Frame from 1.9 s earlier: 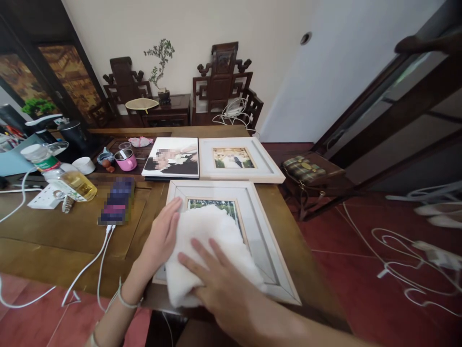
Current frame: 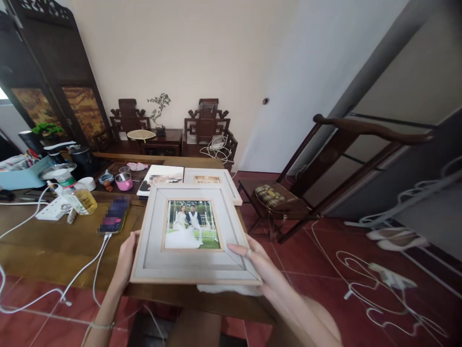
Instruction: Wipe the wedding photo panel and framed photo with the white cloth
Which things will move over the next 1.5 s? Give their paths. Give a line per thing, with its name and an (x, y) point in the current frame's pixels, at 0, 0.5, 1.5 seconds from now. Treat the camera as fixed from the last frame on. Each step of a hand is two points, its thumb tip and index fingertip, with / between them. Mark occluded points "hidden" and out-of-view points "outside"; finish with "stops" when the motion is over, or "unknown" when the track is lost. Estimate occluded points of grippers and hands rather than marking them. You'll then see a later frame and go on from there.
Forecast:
left hand: (135, 231)/(149, 233) (159, 237)/(160, 234) (157, 249)/(162, 245)

